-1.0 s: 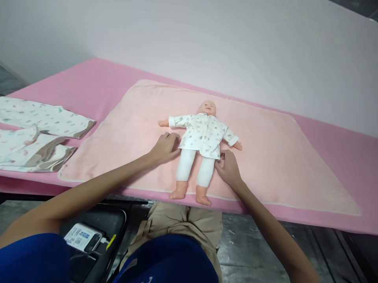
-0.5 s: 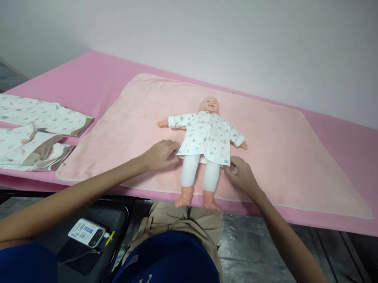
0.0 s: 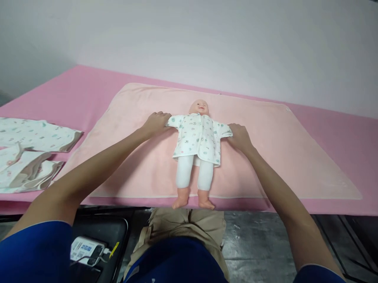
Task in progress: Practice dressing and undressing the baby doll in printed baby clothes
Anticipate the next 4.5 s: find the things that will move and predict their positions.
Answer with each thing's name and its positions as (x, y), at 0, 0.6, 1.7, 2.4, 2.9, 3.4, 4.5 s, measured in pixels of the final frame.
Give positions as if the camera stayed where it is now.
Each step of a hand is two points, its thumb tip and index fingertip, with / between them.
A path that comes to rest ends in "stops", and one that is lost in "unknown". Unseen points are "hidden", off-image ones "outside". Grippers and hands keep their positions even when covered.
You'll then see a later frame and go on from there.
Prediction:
baby doll: (197, 146) (204, 134) stops
white printed baby shirt: (198, 136) (204, 124) (204, 125) (206, 125) (206, 121) (204, 127) (202, 134)
left hand: (176, 127)/(171, 123) (182, 121)/(179, 115) (198, 107)/(196, 110) (182, 143)/(180, 139) (204, 136)/(201, 134) (171, 118)/(168, 113) (59, 120)/(40, 121)

